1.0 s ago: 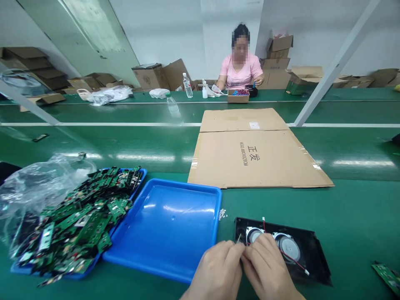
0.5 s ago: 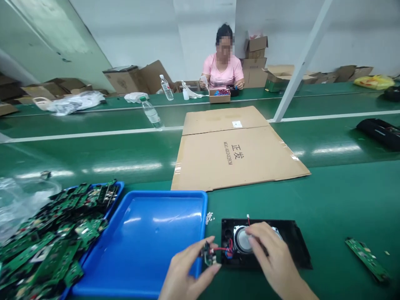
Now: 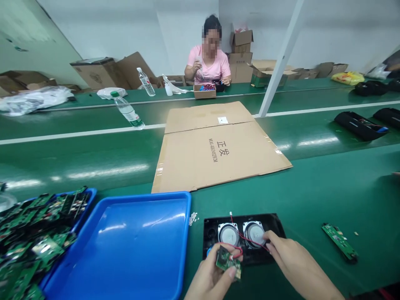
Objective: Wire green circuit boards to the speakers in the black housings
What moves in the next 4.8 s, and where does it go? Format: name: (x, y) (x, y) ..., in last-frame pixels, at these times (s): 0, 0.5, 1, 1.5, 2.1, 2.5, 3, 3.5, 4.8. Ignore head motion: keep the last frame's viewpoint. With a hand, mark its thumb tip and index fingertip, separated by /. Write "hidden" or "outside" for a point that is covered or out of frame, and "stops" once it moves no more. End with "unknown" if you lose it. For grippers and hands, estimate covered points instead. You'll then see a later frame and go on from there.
green circuit board: (206, 253) (224, 247) (224, 245) (222, 247) (222, 247) (222, 248) (218, 249) (223, 240) (226, 244)
right hand: (268, 240)/(265, 246) (249, 245)/(243, 254) (240, 242)/(237, 255) (237, 241)/(237, 257) (236, 241)/(235, 252) (231, 244)/(228, 247) (232, 218)/(237, 230) (254, 236)/(252, 237) (237, 244)/(237, 253)

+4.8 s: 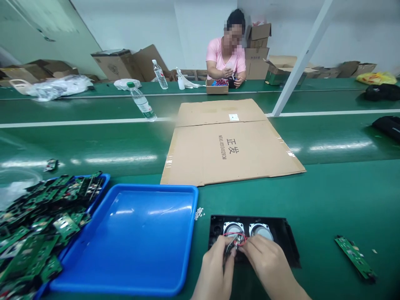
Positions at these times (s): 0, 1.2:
green circuit board: (232, 242) (237, 261)
left hand: (230, 248)/(238, 251) (229, 270)/(241, 260)
right hand: (244, 244)/(243, 253) (258, 274)/(251, 233)

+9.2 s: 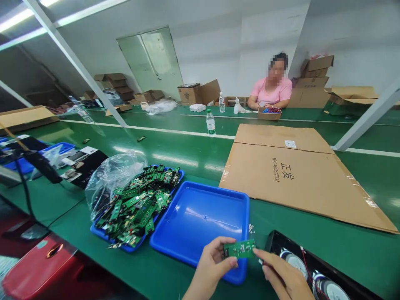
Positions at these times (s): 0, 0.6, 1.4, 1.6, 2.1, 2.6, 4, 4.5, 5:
green circuit board: (239, 249) (253, 257) (250, 263) (251, 267) (253, 266) (256, 267) (258, 268) (263, 270) (273, 268)
left hand: (240, 263)/(234, 245) (244, 246)/(250, 268) (249, 258)/(252, 259) (254, 266)/(257, 263) (253, 262)/(257, 265) (254, 263)/(259, 267) (259, 268)/(262, 268) (272, 282)/(272, 263) unknown
right hand: (263, 270)/(251, 255) (270, 260)/(264, 263) (269, 269)/(264, 275) (266, 268)/(261, 273) (268, 268)/(263, 274) (271, 269)/(265, 273) (274, 271)/(267, 277) (324, 286)/(307, 277) outside

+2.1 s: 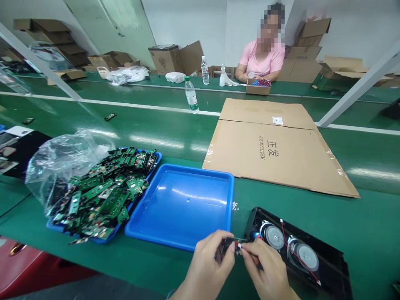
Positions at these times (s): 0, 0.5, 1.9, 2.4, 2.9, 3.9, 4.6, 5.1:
green circuit board: (233, 246) (236, 247) (238, 247) (243, 248) (252, 244) (270, 238) stops
black housing with two speakers: (296, 252) (296, 252) (296, 252) (296, 252) (287, 244) (301, 247) stops
left hand: (233, 242)/(237, 244) (234, 244)/(239, 246) (238, 247)/(242, 246) (251, 257)/(252, 240) unknown
right hand: (248, 249)/(242, 254) (250, 250)/(244, 253) (253, 251)/(246, 255) (300, 261)/(284, 253) (339, 293)/(302, 270) (303, 257)/(288, 259) (288, 245)/(282, 253) (288, 245)/(281, 252)

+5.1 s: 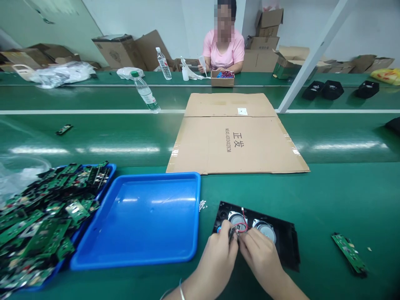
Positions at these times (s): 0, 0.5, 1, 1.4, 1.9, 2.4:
left hand: (231, 233)/(235, 236) (231, 237)/(235, 240) (225, 230)/(229, 231) (232, 229)/(234, 232) (234, 231)/(234, 233) (234, 234)/(236, 239)
right hand: (242, 236)/(239, 243) (243, 235)/(239, 243) (256, 225)/(250, 225) (251, 235)/(246, 239) stops

